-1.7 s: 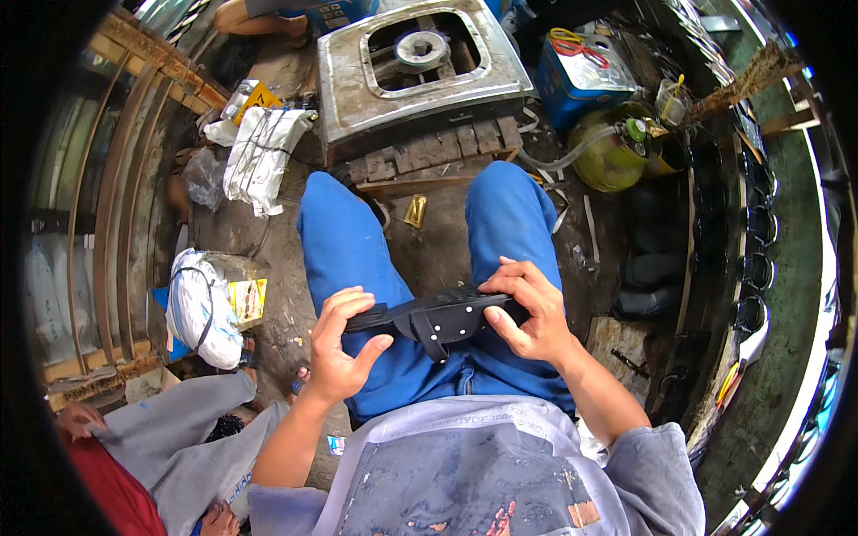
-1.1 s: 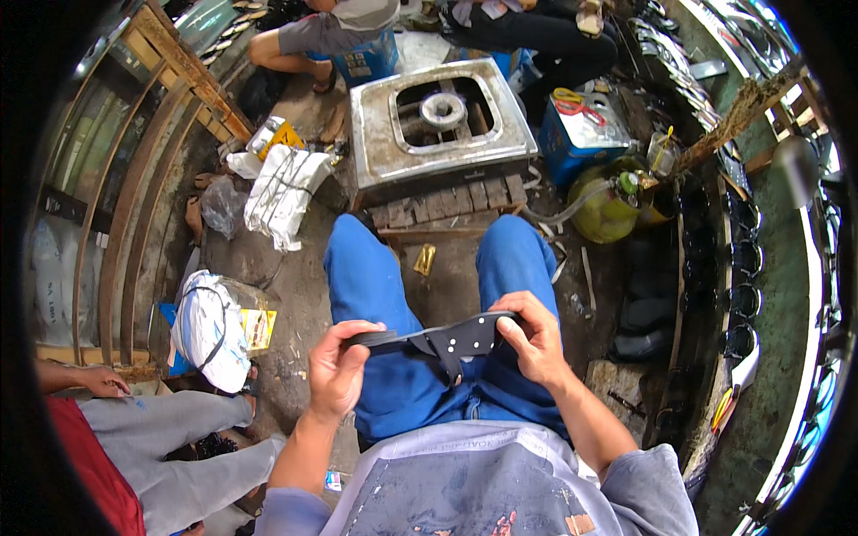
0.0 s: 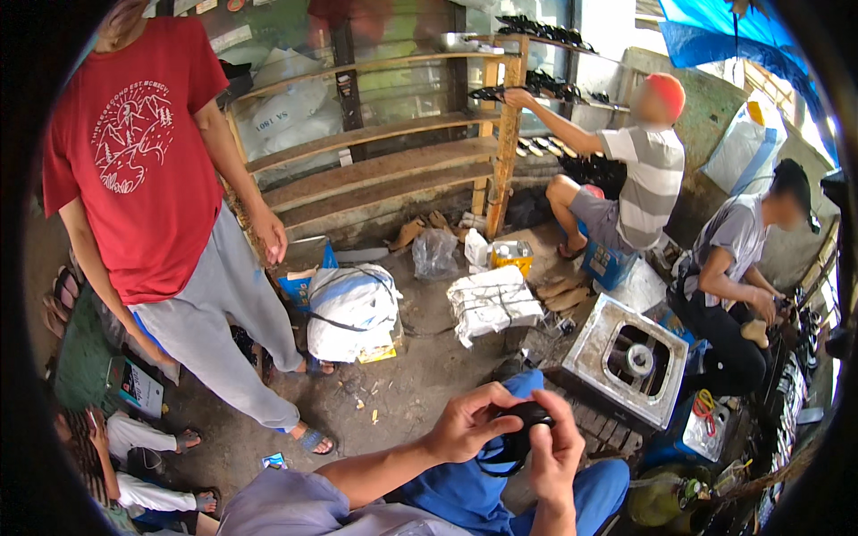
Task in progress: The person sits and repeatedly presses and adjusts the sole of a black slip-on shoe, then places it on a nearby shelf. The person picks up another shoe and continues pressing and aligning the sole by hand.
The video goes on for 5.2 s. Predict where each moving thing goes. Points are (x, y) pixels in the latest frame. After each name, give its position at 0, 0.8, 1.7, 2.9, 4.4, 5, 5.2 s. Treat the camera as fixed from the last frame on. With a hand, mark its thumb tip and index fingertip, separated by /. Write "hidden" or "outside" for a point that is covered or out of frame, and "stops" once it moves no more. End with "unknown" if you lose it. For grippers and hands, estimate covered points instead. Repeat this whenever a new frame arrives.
black studded slip-on sandal: (517, 429) (552, 445) outside hidden hidden hidden hidden
black studded sandal with gold strap: hidden hidden hidden hidden (625, 470) (566, 535) outside
black rubber sole: hidden hidden hidden hidden (617, 443) (636, 327) (666, 349)
left hand: (517, 425)/(521, 407) (541, 450)/(550, 430) (543, 409)/(542, 408) (538, 420)/(534, 417) (584, 467)/(590, 460) (608, 337)/(609, 309) (644, 360)/(654, 331)
right hand: (532, 422)/(536, 398) (541, 448)/(569, 414) outside outside (555, 501)/(581, 507) outside (577, 535)/(599, 527)

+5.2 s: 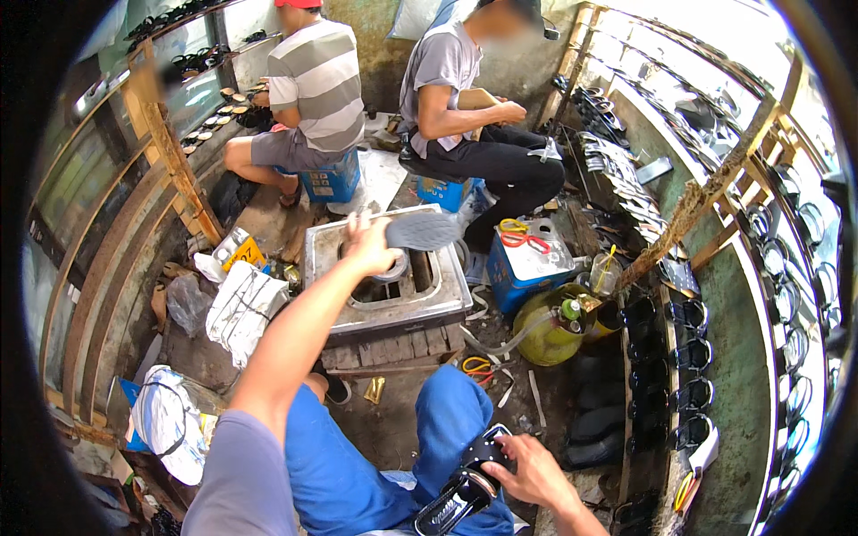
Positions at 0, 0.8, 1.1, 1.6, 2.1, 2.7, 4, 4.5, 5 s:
black studded sandal with gold strap: (468, 482) (448, 249) (380, 271) (365, 295) (379, 249) (416, 437) (373, 440) hidden hidden
black rubber sole: (410, 232) (469, 496) (454, 520) (454, 520) (451, 501) (437, 252) (402, 502) stops
left hand: (399, 256)/(389, 221) (452, 505)/(445, 491) (425, 475)/(418, 459) (349, 345)/(325, 316) (369, 282)/(345, 256) (361, 454)/(367, 446) (318, 438)/(389, 432) (314, 439)/(390, 433) (360, 458)/(381, 437)
right hand: (483, 467)/(501, 438) (469, 250)/(489, 235) (406, 266)/(422, 247) (443, 489)/(436, 471) (488, 507)/(464, 492) (434, 271)/(441, 233) (396, 491)/(389, 480) stops

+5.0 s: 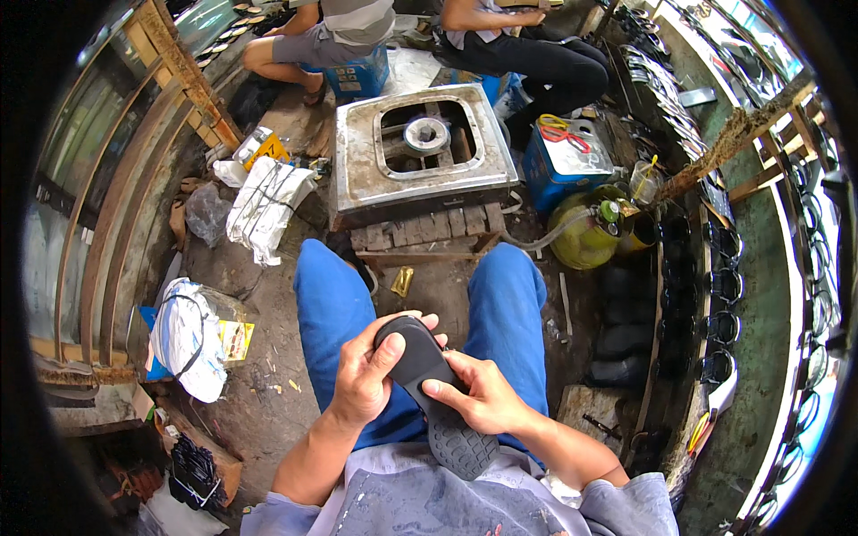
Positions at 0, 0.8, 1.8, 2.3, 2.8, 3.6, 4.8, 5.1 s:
black studded sandal with gold strap: hidden hidden (435, 376) (369, 312) (370, 318) (376, 321) (402, 377) (430, 377)
black rubber sole: (436, 395) (435, 392) (412, 352) (398, 381) (389, 379) (394, 380) (397, 385) (427, 382)
left hand: (394, 335)/(418, 314) (404, 357)/(402, 338) (423, 393)/(402, 358) (375, 386)/(354, 336) (366, 372)/(369, 352) (391, 372)/(394, 343) (383, 328)/(383, 340) (420, 352)/(416, 335)
right hand: (424, 384)/(422, 371) (427, 391)/(438, 389) (403, 308)/(404, 309) (381, 356)/(387, 343) (401, 392)/(414, 345) (400, 353)/(409, 294) (411, 316)/(402, 316) (455, 314)/(444, 317)

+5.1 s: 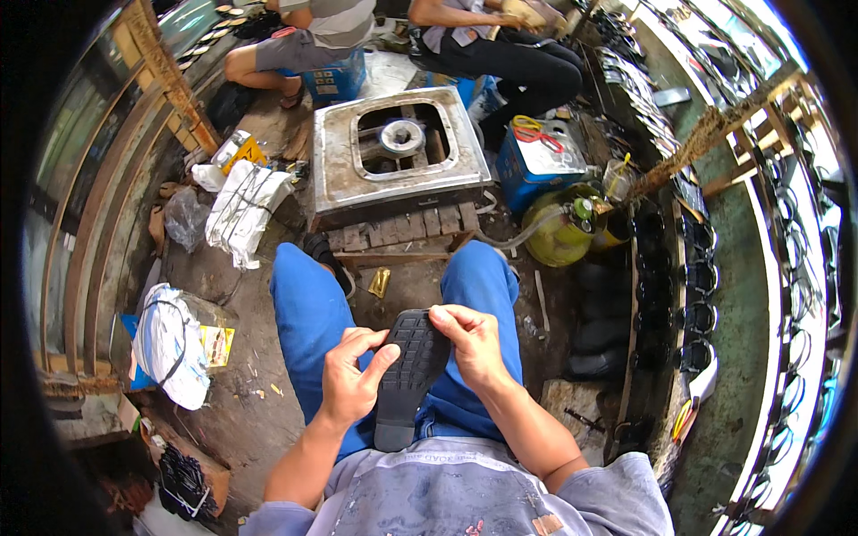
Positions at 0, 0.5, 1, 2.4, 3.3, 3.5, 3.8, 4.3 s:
black studded sandal with gold strap: (410, 373) (464, 347) (481, 324) (378, 269) (414, 209) (402, 155) (399, 137) (430, 333)
black rubber sole: (408, 377) (468, 387) hidden hidden hidden hidden hidden hidden
left hand: (399, 347)/(395, 331) (433, 393)/(481, 397) (466, 360)/(450, 365) (356, 322)/(394, 328) (387, 242)/(421, 253) (380, 176)/(413, 191) (381, 146)/(410, 159) (398, 365)/(396, 348)
right hand: (432, 310)/(422, 313) (526, 255)/(502, 267) (496, 249)/(503, 283) (396, 324)/(393, 320) (421, 305)/(449, 267) (451, 308)/(455, 292) (454, 299)/(458, 285) (462, 285)/(458, 263)

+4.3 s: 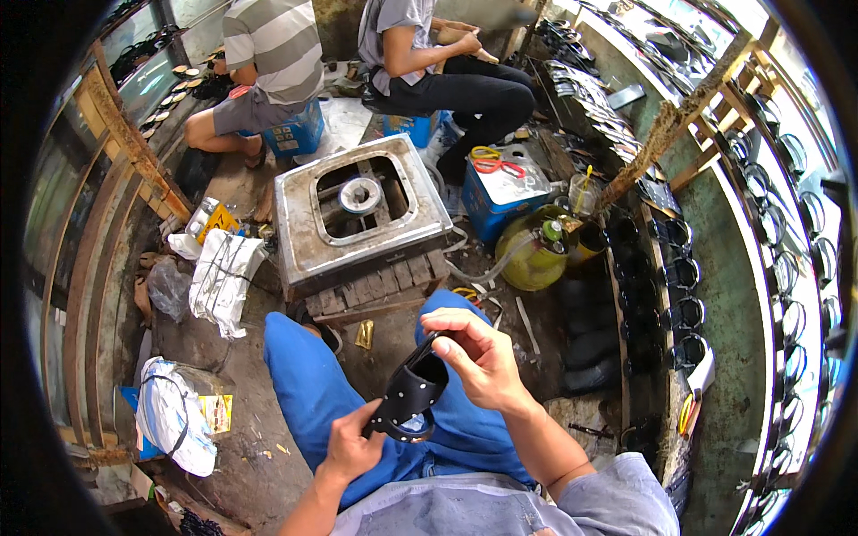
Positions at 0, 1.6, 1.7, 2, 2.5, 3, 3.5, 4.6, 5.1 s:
black studded sandal with gold strap: (413, 390) (407, 403) (408, 403) (404, 402) (397, 407) (395, 405) (388, 407) (353, 405) (375, 396)
black rubber sole: hidden (401, 386) (402, 385) (399, 385) (393, 389) (389, 388) (380, 391) (348, 403) (374, 392)
left hand: (390, 420)/(385, 405) (374, 405)/(381, 399) (374, 406)/(381, 399) (370, 410)/(375, 401) (363, 415)/(362, 405) (363, 420)/(358, 414) (355, 419)/(353, 409) (333, 423)/(328, 406) (370, 411)/(362, 380)
right hand: (433, 345)/(427, 324) (443, 380)/(427, 371) (444, 380)/(428, 371) (430, 388)/(422, 372) (420, 390)/(417, 375) (421, 389)/(419, 376) (418, 387)/(417, 375) (357, 414)/(355, 401) (388, 407)/(379, 364)

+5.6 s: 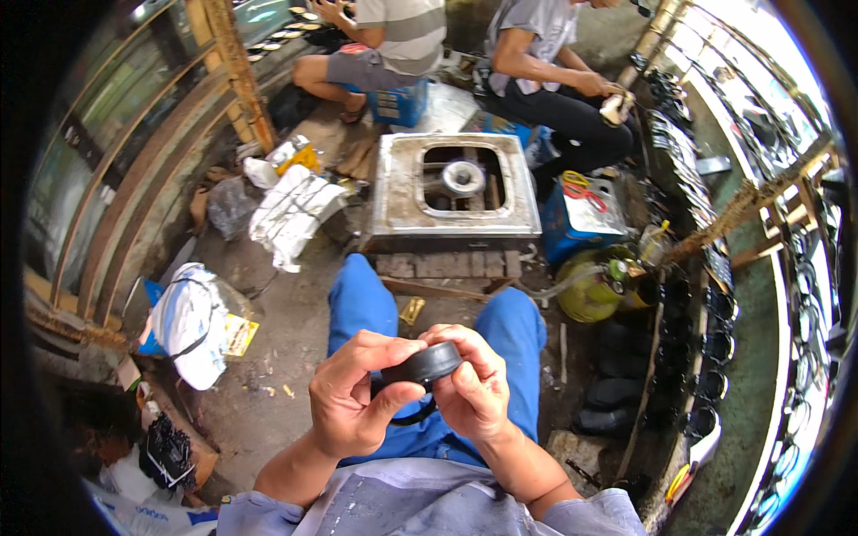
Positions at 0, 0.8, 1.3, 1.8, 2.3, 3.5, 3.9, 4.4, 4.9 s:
black studded sandal with gold strap: (418, 375) (452, 364) (481, 370) (448, 392) (444, 393) (448, 391) (446, 388) (431, 396) (412, 384)
black rubber sole: (424, 363) (461, 348) (485, 366) (447, 384) (445, 387) (448, 384) (445, 379) (432, 385) (416, 371)
left hand: (423, 391)/(414, 351) (463, 368)/(458, 346) (474, 384)/(469, 375) (443, 395)/(445, 376) (435, 396)/(436, 384) (442, 396)/(436, 382) (437, 394)/(433, 388) (404, 408)/(404, 389) (385, 391)/(391, 377)
right hand: (459, 377)/(439, 336) (477, 350)/(474, 331) (509, 365)/(505, 351) (468, 390)/(469, 374) (457, 393)/(456, 379) (461, 391)/(458, 376) (457, 391)/(453, 378) (465, 397)/(466, 379) (426, 387)/(426, 368)

